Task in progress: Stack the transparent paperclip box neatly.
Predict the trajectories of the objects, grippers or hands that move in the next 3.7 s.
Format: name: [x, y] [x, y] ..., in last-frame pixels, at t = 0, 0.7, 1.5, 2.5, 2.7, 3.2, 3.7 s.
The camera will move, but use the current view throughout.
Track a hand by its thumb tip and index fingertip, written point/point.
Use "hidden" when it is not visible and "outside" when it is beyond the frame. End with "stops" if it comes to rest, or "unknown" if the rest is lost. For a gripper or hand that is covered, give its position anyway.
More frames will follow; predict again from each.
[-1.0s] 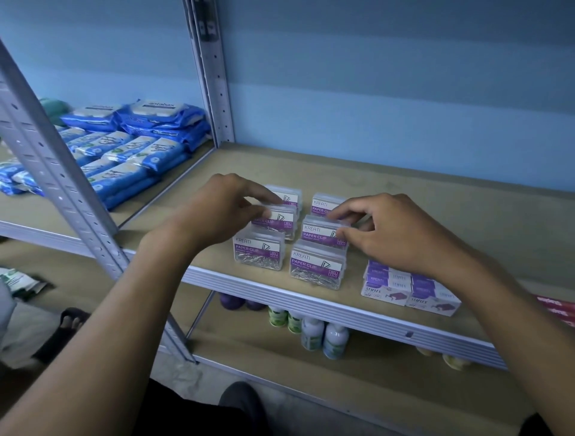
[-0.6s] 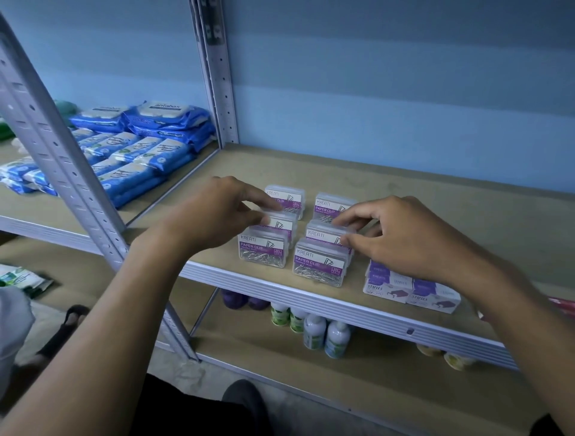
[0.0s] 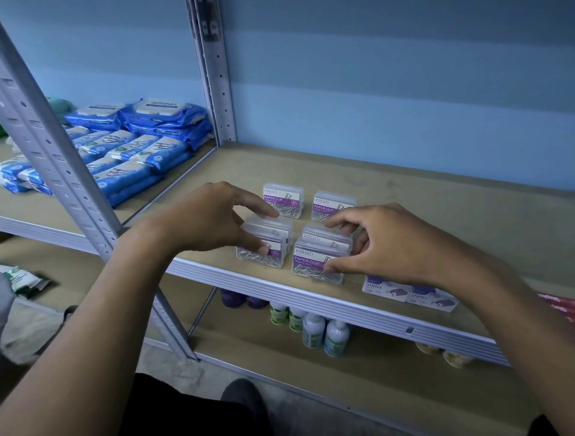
clear paperclip box with purple label: [283, 200] [283, 200] [283, 200] [280, 204] [279, 207] [281, 217] [279, 217]
clear paperclip box with purple label: [332, 208] [332, 208] [332, 208] [328, 214] [328, 217] [325, 226] [326, 226]
left hand: [271, 252]/[282, 217] [276, 251]/[286, 215] [272, 196]/[283, 168] [269, 188]/[280, 178] [268, 195]/[279, 184] [269, 206]/[277, 205] [263, 253]/[280, 209]
right hand: [320, 271]/[321, 222] [318, 265]/[318, 224] [343, 206]/[339, 185] [350, 204]/[338, 191] [350, 208]/[337, 197] [342, 221]/[330, 217] [313, 270]/[321, 215]

